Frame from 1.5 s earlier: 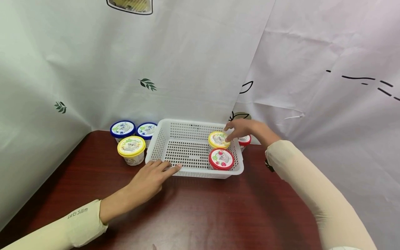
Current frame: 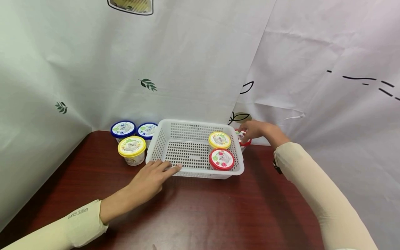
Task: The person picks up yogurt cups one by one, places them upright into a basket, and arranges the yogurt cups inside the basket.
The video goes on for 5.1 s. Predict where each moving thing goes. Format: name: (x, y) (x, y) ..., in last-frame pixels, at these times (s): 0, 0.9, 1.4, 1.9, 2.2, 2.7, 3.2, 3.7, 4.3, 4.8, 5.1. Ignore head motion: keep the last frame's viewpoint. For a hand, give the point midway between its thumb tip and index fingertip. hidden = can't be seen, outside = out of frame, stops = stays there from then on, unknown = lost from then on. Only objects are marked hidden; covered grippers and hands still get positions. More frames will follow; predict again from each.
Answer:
yogurt cup with red lid: (244, 142) (244, 142) (244, 142) (246, 144) (247, 145) (248, 145) (250, 144) (253, 140) (255, 135) (251, 132) (246, 133)
right hand: (238, 138) (235, 138) (235, 139) (237, 142) (238, 142) (241, 141) (243, 140) (245, 137) (248, 132) (245, 129) (240, 130)

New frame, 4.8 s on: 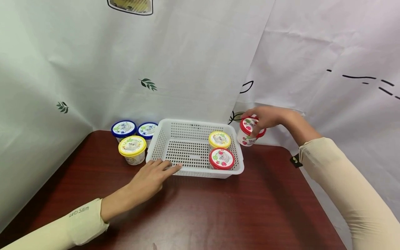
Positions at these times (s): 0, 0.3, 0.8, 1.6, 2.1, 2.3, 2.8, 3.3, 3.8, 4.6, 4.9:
yogurt cup with red lid: (251, 131) (246, 132) (237, 137) (225, 138) (214, 136) (211, 137) (201, 141) (196, 151) (194, 154) stops
right hand: (245, 128) (239, 130) (230, 133) (217, 134) (207, 134) (203, 134) (193, 140) (188, 150) (186, 157) (186, 159) (187, 160)

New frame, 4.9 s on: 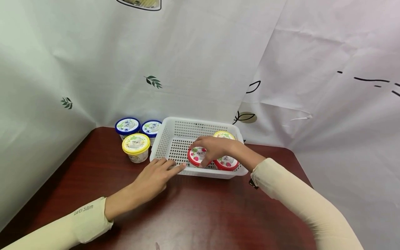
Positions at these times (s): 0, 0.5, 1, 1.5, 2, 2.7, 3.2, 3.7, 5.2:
left hand: (172, 173) (178, 172) (175, 164) (162, 149) (147, 138) (144, 148) (138, 152) (137, 153) (137, 156)
right hand: (191, 160) (191, 158) (197, 158) (209, 165) (224, 174) (232, 178) (233, 176) (231, 177) (230, 177)

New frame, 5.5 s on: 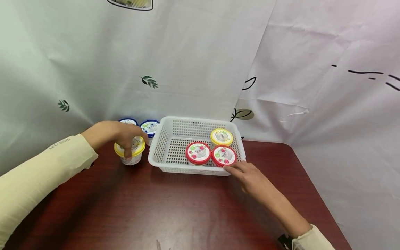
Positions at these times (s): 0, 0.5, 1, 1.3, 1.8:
yogurt cup with yellow lid: (130, 149) (129, 142) (131, 134) (135, 135) hidden
left hand: (134, 154) (132, 145) (136, 138) (140, 138) unknown

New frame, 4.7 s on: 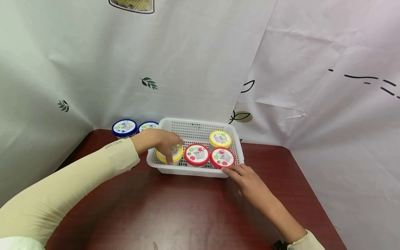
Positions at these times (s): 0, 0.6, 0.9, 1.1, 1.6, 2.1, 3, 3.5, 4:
left hand: (175, 156) (177, 156) (177, 155) (177, 154) (173, 150) (167, 147) (154, 134) (149, 133) (149, 132)

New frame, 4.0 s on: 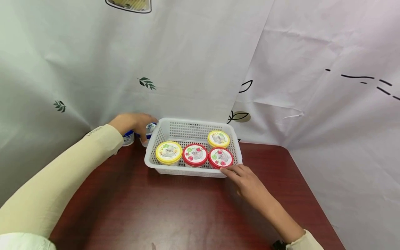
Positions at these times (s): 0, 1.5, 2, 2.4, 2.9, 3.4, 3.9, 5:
yogurt cup with blue lid: (148, 133) (145, 136) (142, 139) (141, 141) (141, 142) (139, 142) (137, 139) hidden
left hand: (147, 133) (147, 135) (145, 139) (145, 142) (145, 142) (140, 140) (138, 138) unknown

